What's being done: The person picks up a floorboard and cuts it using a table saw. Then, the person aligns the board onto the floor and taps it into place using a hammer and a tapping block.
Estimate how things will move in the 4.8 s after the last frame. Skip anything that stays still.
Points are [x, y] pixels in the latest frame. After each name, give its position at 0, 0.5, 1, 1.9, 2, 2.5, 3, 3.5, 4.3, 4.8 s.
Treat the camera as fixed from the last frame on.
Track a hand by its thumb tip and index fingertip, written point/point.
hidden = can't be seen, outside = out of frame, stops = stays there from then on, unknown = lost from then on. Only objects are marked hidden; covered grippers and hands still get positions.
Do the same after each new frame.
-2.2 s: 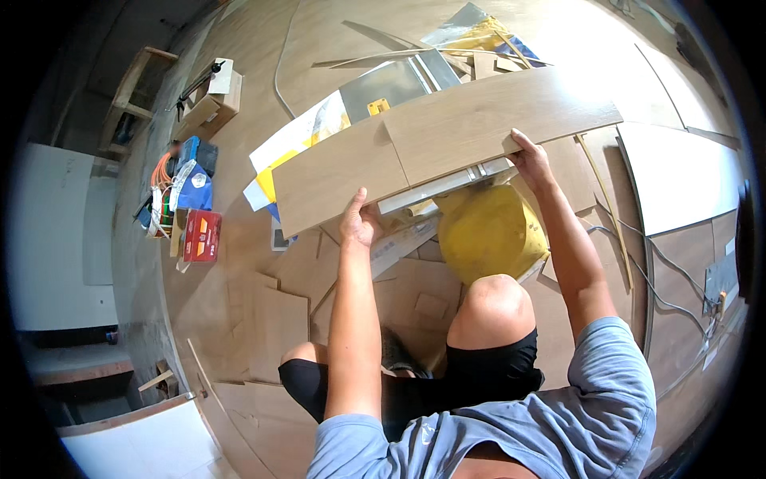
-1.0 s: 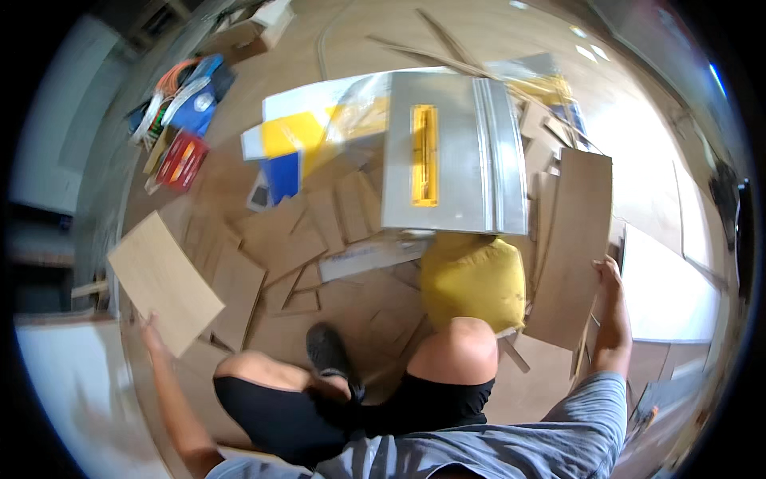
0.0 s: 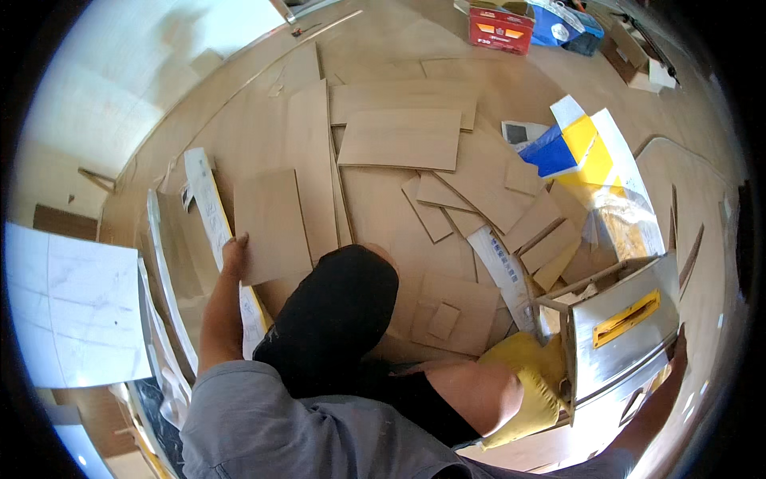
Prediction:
short wooden floorboard piece: [272, 225] [305, 221] [325, 220] [307, 197] [303, 195] hidden [121, 21] outside [134, 36] [121, 64]
stack of long floorboards: [311, 168] [311, 168] [311, 168] [287, 124] [273, 119] [135, 103] [141, 66] [139, 70] [102, 114] [102, 127]
left hand: [246, 235]/[248, 239] [280, 227]/[274, 231] [313, 235]/[300, 241] [284, 195]/[293, 199] [271, 193]/[281, 200] [200, 249]/[261, 265] [157, 153]/[187, 141] [130, 77]/[151, 72] [96, 105]/[104, 101] [97, 122]/[103, 120]
right hand: [682, 330]/[673, 328] [625, 444]/[629, 437] [411, 287]/[418, 279] [322, 152]/[363, 173] [314, 140]/[363, 165] unknown

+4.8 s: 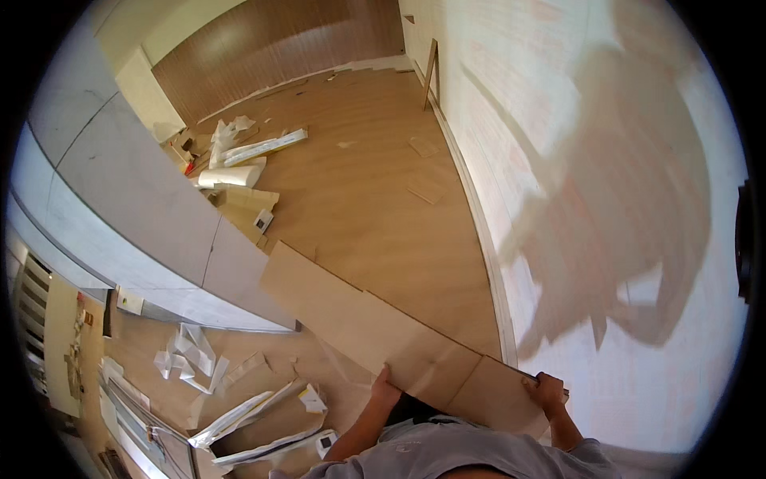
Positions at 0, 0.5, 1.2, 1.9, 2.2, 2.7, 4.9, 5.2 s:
short wooden floorboard piece: [500, 395] [485, 242] [432, 119] [402, 77] [396, 62] [387, 53] [377, 66] [378, 73]
stack of long floorboards: [395, 341] [390, 205] [365, 131] [357, 78] [356, 64] [355, 56] [358, 68] [358, 73]
left hand: [387, 364]/[400, 358] [384, 217]/[396, 218] [360, 139]/[366, 141] [354, 83]/[359, 86] [348, 72]/[354, 75] [349, 62]/[353, 65] [359, 70]/[359, 73] [356, 77]/[358, 79]
right hand: [525, 382]/[538, 384] [517, 235]/[525, 241] [443, 108]/[449, 111] [417, 71]/[421, 74] [404, 56]/[409, 59] [392, 48]/[398, 51] [386, 62]/[388, 66] [386, 70]/[388, 74]

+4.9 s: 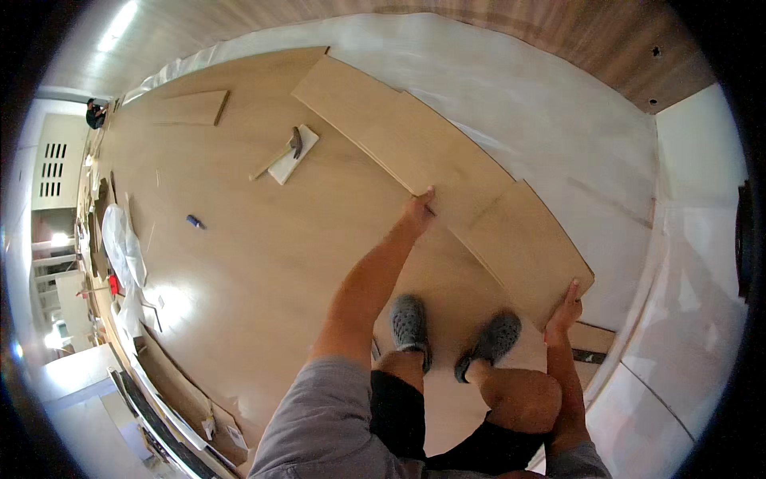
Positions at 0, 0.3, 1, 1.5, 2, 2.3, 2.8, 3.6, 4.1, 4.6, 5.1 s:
short wooden floorboard piece: [530, 254] [514, 240] [472, 214] [513, 238] [556, 287] [589, 286] [610, 304] [615, 307] [617, 307] [607, 302] [609, 307]
stack of long floorboards: [437, 162] [428, 169] [404, 161] [410, 168] [471, 203] stops
left hand: [431, 187]/[433, 188] [414, 183]/[418, 187] [387, 178]/[387, 194] [388, 181]/[379, 188] [521, 233]/[521, 216] [582, 250]/[576, 242] [604, 272]/[597, 264] [605, 282]/[609, 269] [606, 284]/[611, 270] [600, 278]/[607, 263] [601, 280]/[607, 265]
right hand: [577, 282]/[566, 287] [551, 253]/[545, 260] [502, 239]/[513, 250] [537, 257]/[538, 259] [575, 281]/[575, 275] [607, 323]/[610, 320] [593, 319]/[601, 322] [595, 319]/[602, 323] [595, 319]/[602, 324] [598, 319]/[606, 323] [614, 277]/[619, 273]

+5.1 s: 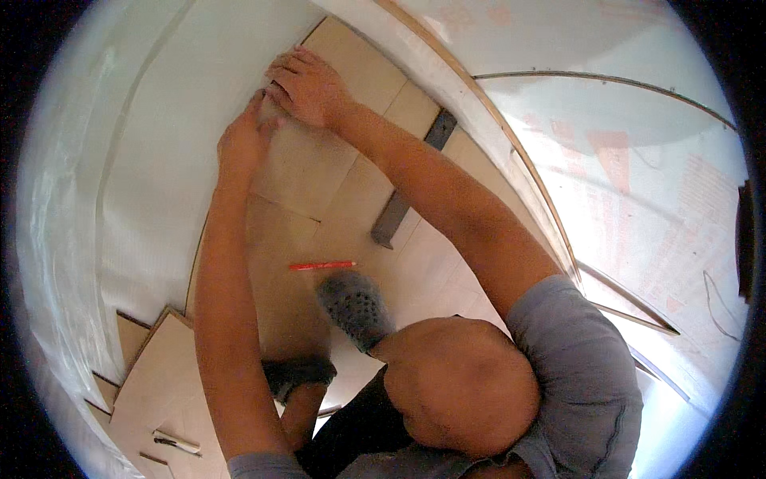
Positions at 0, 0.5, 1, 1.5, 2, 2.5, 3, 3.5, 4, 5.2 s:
short wooden floorboard piece: [329, 134] [318, 141] [315, 135] [318, 138] [330, 112] stops
claw hammer with yellow-green handle: [175, 442] [175, 442] [175, 442] [175, 442] [175, 442] [175, 442] [175, 442] [177, 428] [217, 437] [269, 218]
white tapping block: [178, 441] [178, 441] [178, 441] [178, 441] [178, 441] [178, 441] [178, 441] [177, 428] [216, 434] [279, 168]
left hand: [281, 118]/[261, 91] [287, 119]/[268, 93] [292, 117]/[271, 94] [288, 127]/[270, 98] [280, 266]/[280, 250] [307, 411]/[299, 411] [218, 424]/[209, 432] [170, 415]/[158, 421] [216, 425]/[205, 432] [283, 204]/[244, 198]
right hand: [280, 89]/[277, 73] [284, 87]/[281, 76] [293, 85]/[285, 74] [290, 103]/[284, 79] [329, 110]/[328, 78] [341, 87]/[333, 67] [393, 107]/[383, 97] [518, 195]/[525, 191] [357, 141]/[366, 115] [276, 206]/[279, 195]

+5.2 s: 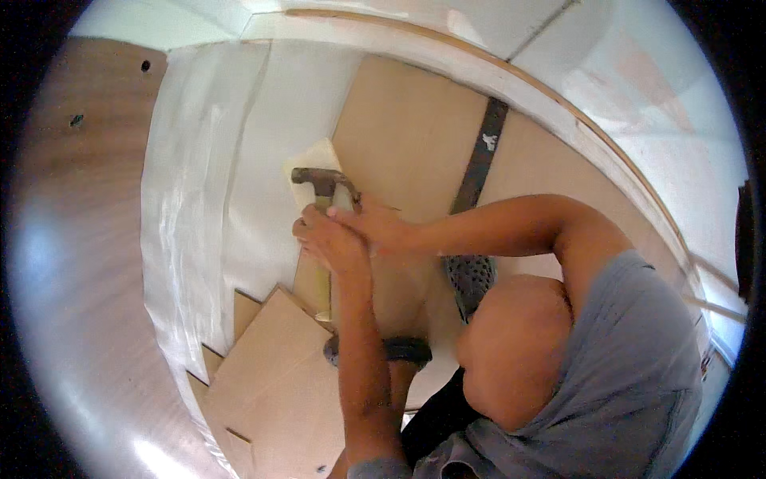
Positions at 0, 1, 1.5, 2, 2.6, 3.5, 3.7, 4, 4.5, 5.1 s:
claw hammer with yellow-green handle: [323, 222] [425, 207] [425, 175] [410, 77] [376, 48] [270, 89] [288, 90] [443, 92] [540, 233] [478, 195]
white tapping block: [323, 186] [391, 200] [405, 194] [357, 145] [326, 115] [330, 112] [332, 115] [330, 113] [336, 82] [336, 82]
black metal pull bar: [479, 165] [479, 165] [479, 165] [479, 165] [479, 165] [479, 165] [479, 165] [479, 165] [481, 166] [408, 136]
left hand: [345, 214]/[314, 211] [377, 233]/[372, 224] [373, 205]/[362, 187] [329, 171]/[313, 162] [309, 143]/[294, 142] [335, 142]/[292, 140] [335, 144]/[294, 141] [361, 139]/[329, 127] [499, 148]/[479, 135] [426, 116]/[402, 107]
right hand: [332, 214]/[344, 208] [411, 214]/[410, 176] [427, 194]/[412, 163] [418, 85]/[424, 69] [386, 55]/[393, 41] [279, 50]/[277, 48] [305, 58]/[304, 57] [449, 103]/[454, 86] [529, 245]/[537, 240] [465, 216]/[463, 191]

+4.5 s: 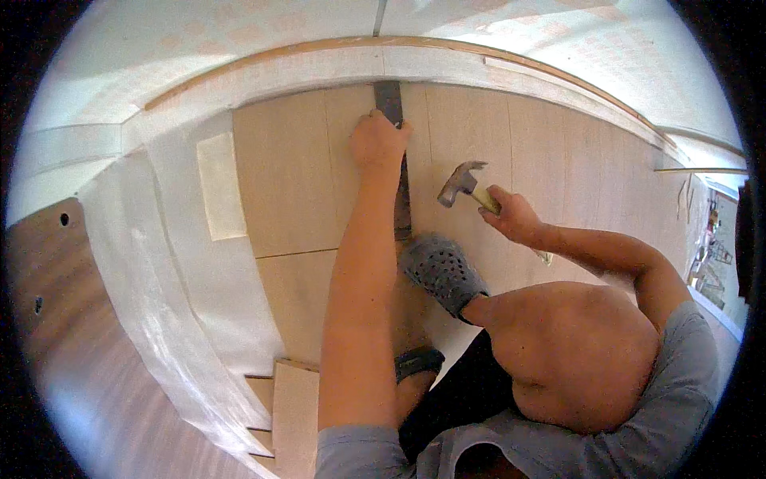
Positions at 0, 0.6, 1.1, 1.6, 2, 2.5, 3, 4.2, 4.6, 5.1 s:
claw hammer with yellow-green handle: [488, 201] [393, 213] [358, 173] [367, 202] [360, 216] [352, 185] [359, 219] [372, 181] [362, 214] [390, 208]
black metal pull bar: [395, 158] [306, 168] [304, 177] [307, 178] [305, 172] [307, 181] [308, 179] [308, 178] [311, 179] [298, 179]
left hand: [406, 128]/[379, 125] [314, 138]/[288, 141] [301, 134]/[280, 139] [282, 142]/[267, 141] [288, 140]/[270, 141] [293, 138]/[273, 141] [297, 135]/[275, 139] [299, 142]/[280, 144] [311, 146]/[287, 151] [310, 148]/[284, 156]
right hand: [485, 213]/[491, 202] [398, 226]/[385, 199] [362, 194]/[353, 171] [366, 217]/[354, 187] [361, 217]/[345, 193] [355, 213]/[343, 182] [360, 231]/[342, 204] [374, 199]/[371, 181] [367, 223]/[359, 203] [386, 274]/[373, 266]

